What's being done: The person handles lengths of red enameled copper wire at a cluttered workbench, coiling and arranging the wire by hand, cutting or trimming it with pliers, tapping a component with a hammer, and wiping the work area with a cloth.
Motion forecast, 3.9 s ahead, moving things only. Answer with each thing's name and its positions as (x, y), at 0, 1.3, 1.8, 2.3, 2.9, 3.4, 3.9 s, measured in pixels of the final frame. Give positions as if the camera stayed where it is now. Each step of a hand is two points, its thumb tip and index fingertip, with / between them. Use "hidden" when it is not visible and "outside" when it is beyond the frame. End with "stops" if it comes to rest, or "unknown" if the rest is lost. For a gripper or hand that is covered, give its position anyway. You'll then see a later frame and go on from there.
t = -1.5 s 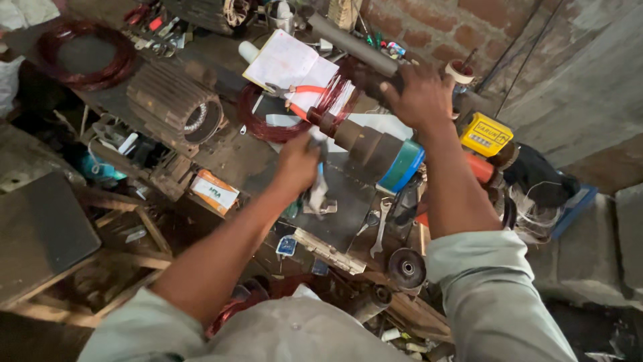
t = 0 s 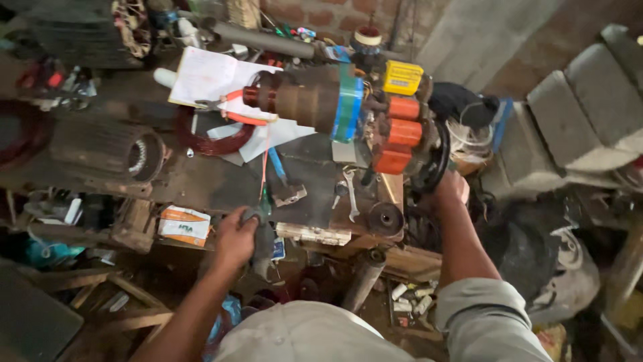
grey cloth: (261, 239) (271, 226) (265, 215) (265, 231) (268, 228) (260, 226) (256, 216)
black crank wheel: (434, 159) (437, 155) (443, 158) (449, 160) (434, 158) (429, 156) (427, 157)
stepped coil winding former: (311, 99) (327, 108) hidden hidden (325, 88) (314, 102) (318, 82)
left hand: (255, 218)/(251, 211) (264, 210)/(263, 201) (251, 200)/(251, 191) (252, 216)/(251, 204) (257, 208)/(259, 202) (250, 205)/(254, 200) (247, 199)/(248, 194)
right hand: (423, 189)/(435, 179) (453, 163)/(458, 154) unknown

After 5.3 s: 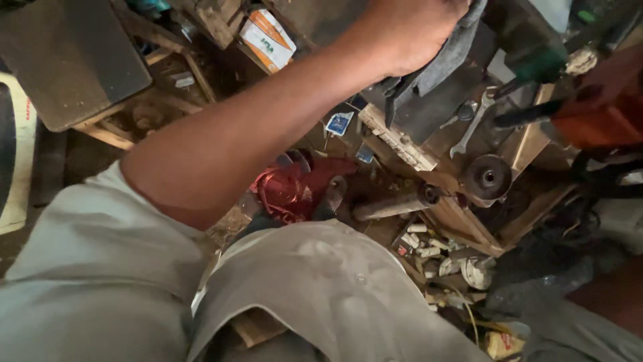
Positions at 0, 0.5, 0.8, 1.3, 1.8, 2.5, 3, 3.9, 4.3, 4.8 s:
grey cloth: hidden (439, 57) (444, 46) (415, 57) (391, 60) (408, 54) (410, 66) (432, 48) (434, 50) (414, 59)
black crank wheel: hidden hidden hidden outside (629, 155) (627, 148) (630, 150) (637, 158) stops

